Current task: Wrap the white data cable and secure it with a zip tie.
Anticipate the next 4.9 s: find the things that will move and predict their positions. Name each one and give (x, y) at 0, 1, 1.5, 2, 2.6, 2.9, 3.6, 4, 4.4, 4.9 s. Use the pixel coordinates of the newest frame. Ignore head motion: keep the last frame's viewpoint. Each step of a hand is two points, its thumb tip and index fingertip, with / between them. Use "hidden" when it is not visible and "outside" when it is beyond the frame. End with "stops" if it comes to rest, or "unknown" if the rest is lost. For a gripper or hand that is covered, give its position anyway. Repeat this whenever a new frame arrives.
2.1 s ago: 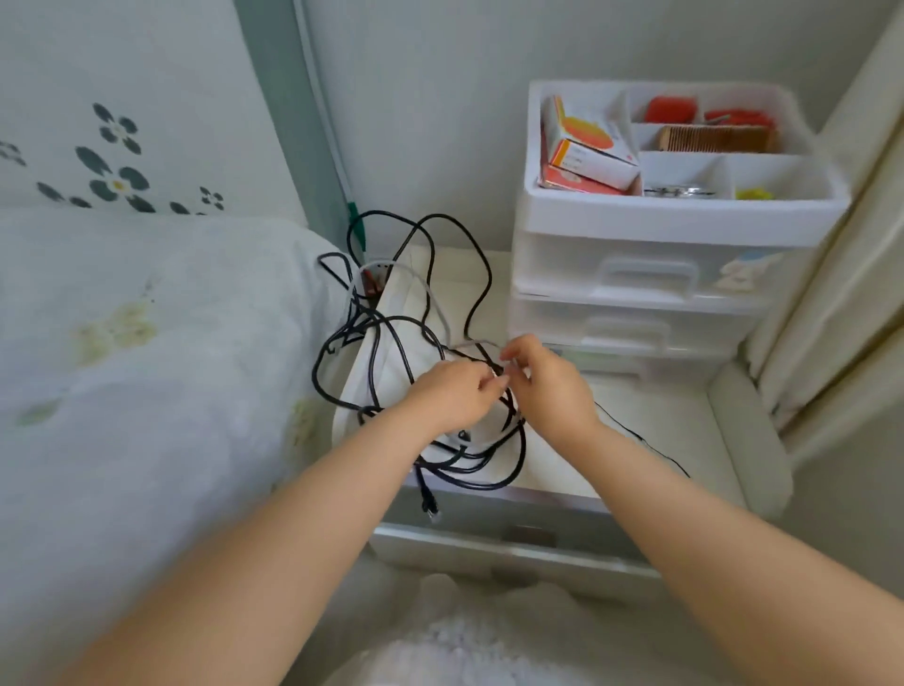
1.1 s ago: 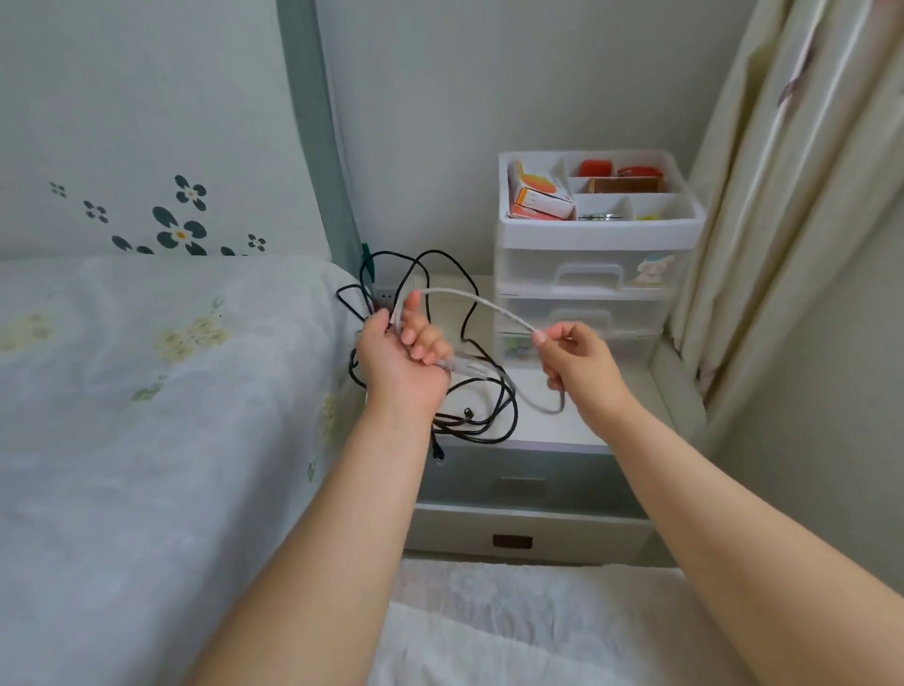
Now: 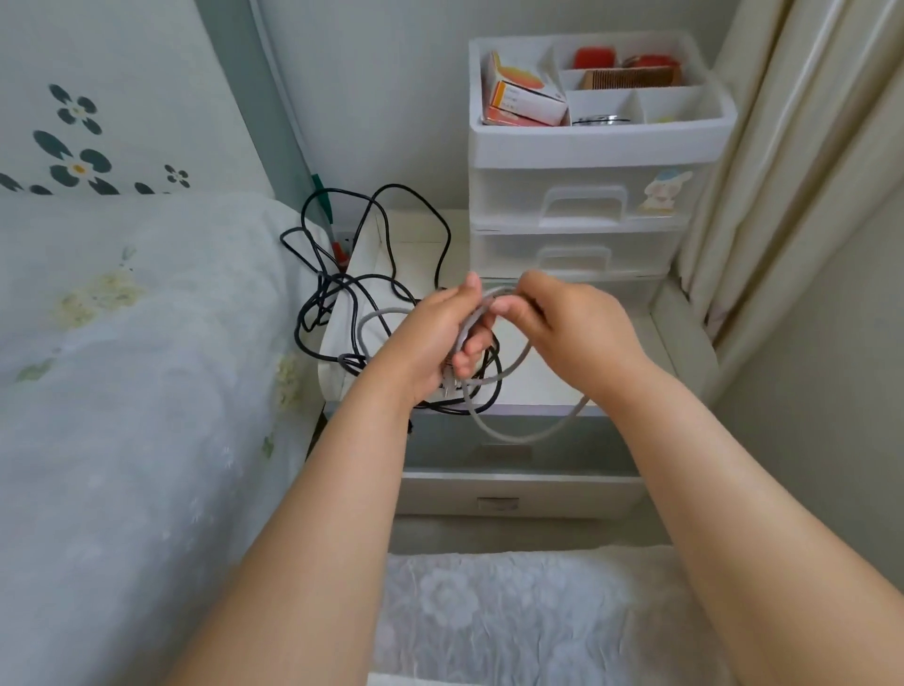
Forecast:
white data cable: (492, 347) (528, 334) (518, 318) (481, 354) (541, 345) (540, 320) (516, 294) (469, 277) (469, 312) (533, 381)
left hand: (482, 272)/(493, 324) (502, 272)/(534, 290) (485, 259)/(523, 263) (449, 240)/(453, 228) (534, 296)/(540, 326) (528, 280)/(542, 324) (470, 251)/(482, 273) (412, 236)/(429, 251) (456, 242)/(478, 273) (522, 312)/(516, 341)
right hand: (492, 298)/(522, 310) (565, 254)/(579, 285) (547, 282)/(552, 304) (515, 382)/(495, 353) (534, 318)/(566, 347) (575, 270)/(576, 285) (582, 255)/(576, 319) (547, 290)/(548, 306) (494, 374)/(482, 382) (509, 383)/(521, 392)

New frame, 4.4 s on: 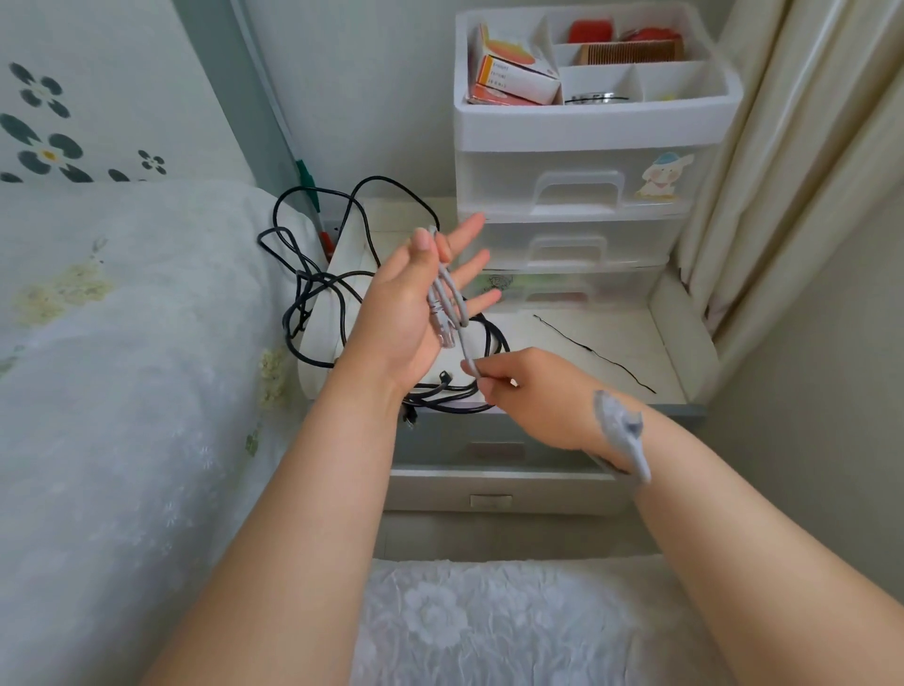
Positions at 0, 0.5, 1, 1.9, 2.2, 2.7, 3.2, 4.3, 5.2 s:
white data cable: (452, 308) (521, 381) (510, 314) (473, 306) (453, 310) (456, 326) (473, 333) (531, 350) (529, 357)
left hand: (436, 232)/(459, 266) (509, 307)/(504, 338) (484, 282)/(489, 324) (428, 249)/(455, 267) (408, 261)/(428, 265) (434, 271)/(459, 283) (465, 289)/(490, 315) (519, 294)/(563, 325) (512, 310)/(527, 351)
right hand: (479, 374)/(468, 382) (495, 385)/(507, 394) (521, 324)/(518, 354) (513, 318)/(504, 304) (483, 356)/(486, 335) (465, 344)/(517, 329) (464, 344)/(477, 345) (530, 281)/(544, 301) (534, 286)/(538, 309)

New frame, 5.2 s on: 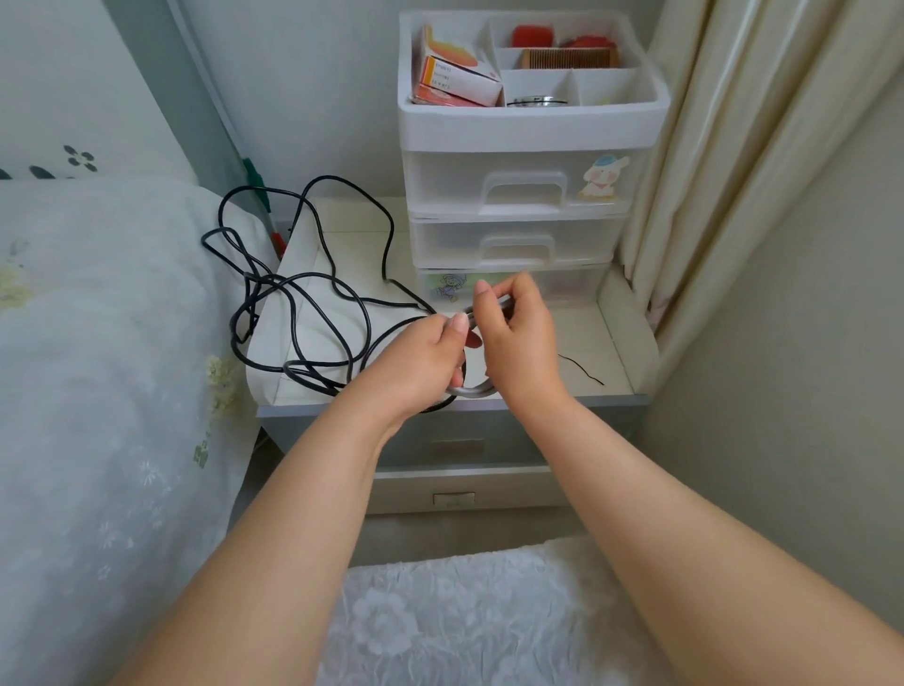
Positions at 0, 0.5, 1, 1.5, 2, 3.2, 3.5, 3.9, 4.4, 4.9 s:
white data cable: (477, 354) (482, 345) (471, 355) (473, 353) (478, 362) (483, 361) (464, 367) (471, 426) (461, 436) (449, 447)
white twist tie: hidden hidden hidden hidden (459, 308) (472, 303) (464, 305) (484, 353) (481, 370) (480, 382)
left hand: (460, 307)/(476, 348) (472, 309)/(495, 332) (454, 318)/(466, 339) (454, 314)/(470, 341) (466, 320)/(476, 351) (478, 316)/(482, 325) (468, 318)/(473, 323) (491, 374)/(485, 363) (490, 385)/(477, 370) (486, 398)/(464, 370)
right hand: (481, 283)/(484, 306) (496, 269)/(500, 295) (604, 352)/(583, 334) (599, 349)/(598, 337) (470, 337)/(479, 348) (474, 334)/(501, 319) (485, 315)/(493, 288) (476, 357)/(497, 367) (470, 355)/(499, 391) (480, 397)/(492, 393)

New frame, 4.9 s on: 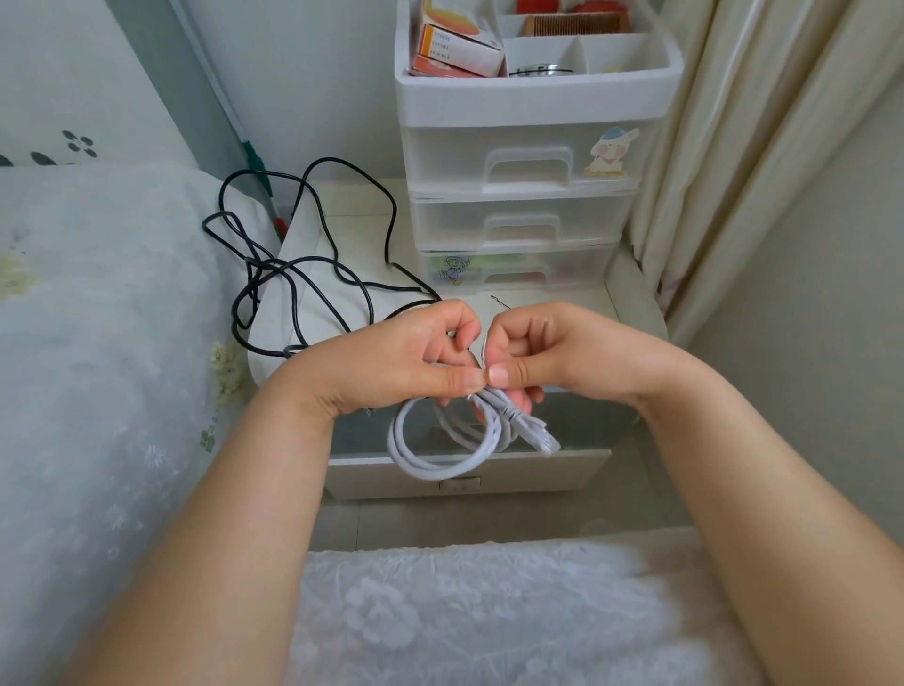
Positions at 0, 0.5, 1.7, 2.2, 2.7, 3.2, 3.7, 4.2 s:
white data cable: (448, 431) (453, 421) (497, 358) (481, 357) (494, 356) (496, 277) (520, 282) (502, 290)
white twist tie: (480, 365) (482, 359) (487, 310) (466, 303) (478, 307) (543, 257) (555, 261) (548, 280)
left hand: (486, 381)/(463, 352) (485, 376)/(464, 349) (459, 280)/(447, 257) (477, 305)/(530, 358) (524, 343)/(528, 368) (446, 271)/(467, 254) (468, 282)/(488, 278) (471, 319)/(472, 264)
right hand: (480, 380)/(492, 376) (473, 358)/(484, 361) (493, 301)/(496, 300) (490, 298)/(479, 296) (494, 295)/(485, 293) (548, 246)/(563, 254) (559, 260)/(569, 265) (550, 275)/(547, 257)

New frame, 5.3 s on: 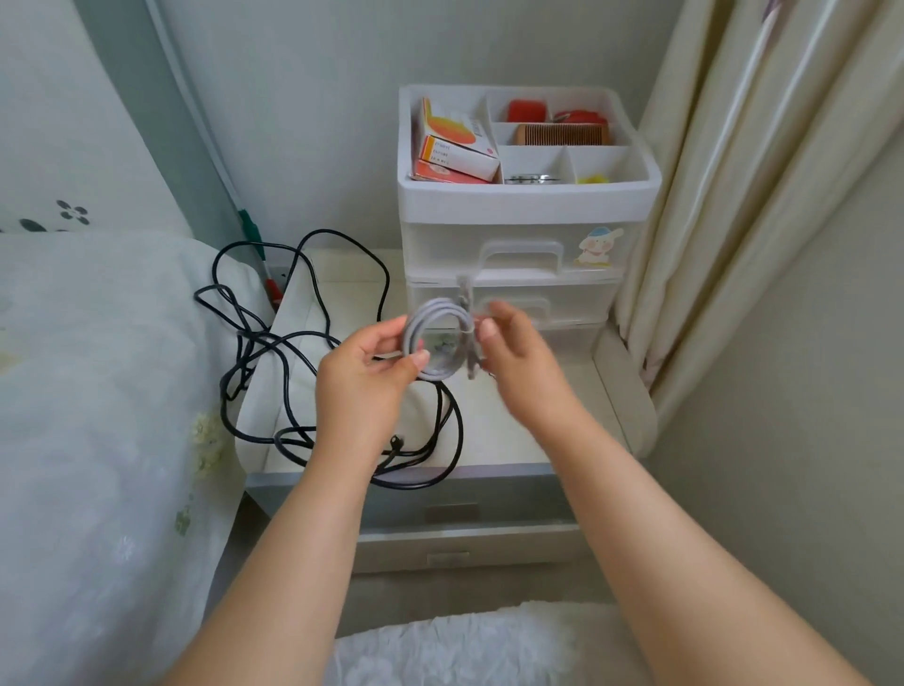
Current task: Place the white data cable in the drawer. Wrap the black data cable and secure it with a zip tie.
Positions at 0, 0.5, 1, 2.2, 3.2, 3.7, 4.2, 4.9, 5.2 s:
white data cable: (441, 338) (402, 310) (385, 296) (464, 311) (468, 289) hidden hidden hidden hidden
black data cable: (308, 361) (308, 361) (308, 361) (308, 361) (308, 361) (308, 361) (308, 361) (322, 392) (355, 395)
white twist tie: (469, 330) (428, 294) (414, 284) hidden hidden hidden hidden hidden hidden
translucent plastic middle drawer: (516, 304) (518, 316) (513, 317) (524, 325) (509, 312) (503, 304) (515, 308) stops
left hand: (428, 354)/(416, 316) (387, 324)/(370, 295) (360, 301)/(348, 267) (476, 320)/(468, 321) (455, 312)/(444, 308) (455, 308)/(414, 247) (393, 453)/(373, 408) (446, 396)/(439, 338) (422, 349)/(434, 379)
right hand: (482, 322)/(487, 309) (521, 266)/(515, 298) (525, 268)/(536, 292) (504, 338)/(497, 323) (516, 310)/(536, 185) (497, 293)/(532, 182) (416, 435)/(390, 421) (466, 394)/(460, 396) (463, 412)/(464, 424)

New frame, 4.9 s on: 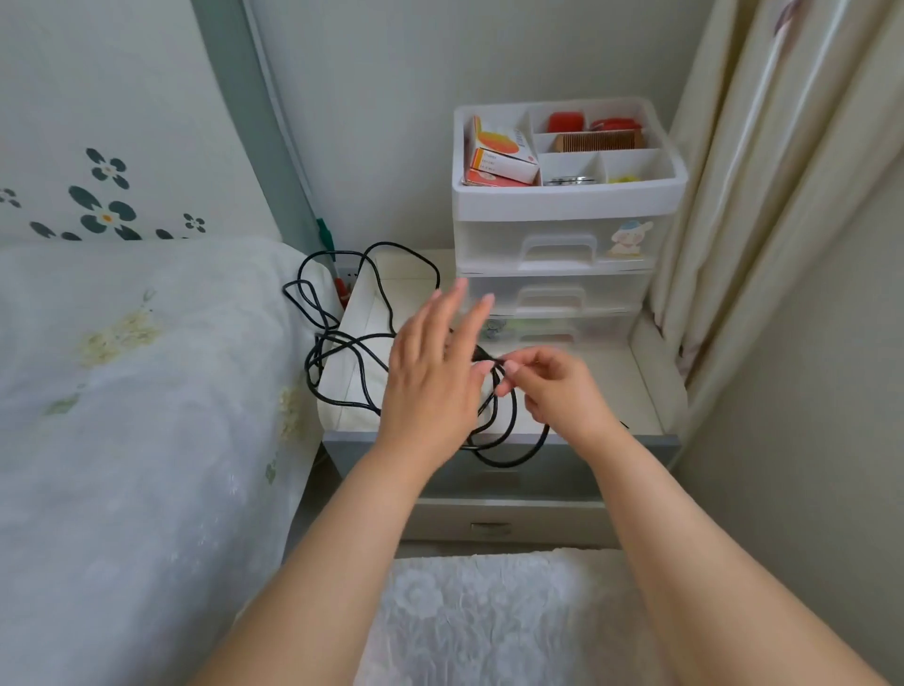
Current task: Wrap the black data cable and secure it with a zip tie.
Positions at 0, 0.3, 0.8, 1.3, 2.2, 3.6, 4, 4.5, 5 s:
black data cable: (388, 361) (416, 362) (457, 364) (472, 373) (442, 410) (501, 377) (500, 365) (481, 372) (433, 361)
left hand: (490, 359)/(485, 311) (471, 321)/(480, 347) (449, 323)/(479, 327) (447, 300)/(465, 316) (436, 309)/(455, 326) (489, 323)/(497, 357) (468, 317)/(488, 333) (481, 327)/(495, 356) (424, 304)/(442, 319)
right hand: (507, 361)/(501, 365) (503, 372)/(504, 384) (534, 341)/(520, 365) (539, 352)/(529, 370) (474, 418)/(479, 414) (541, 358)/(556, 335) (525, 357)/(499, 371) (495, 385)/(494, 425) (484, 416)/(485, 406)

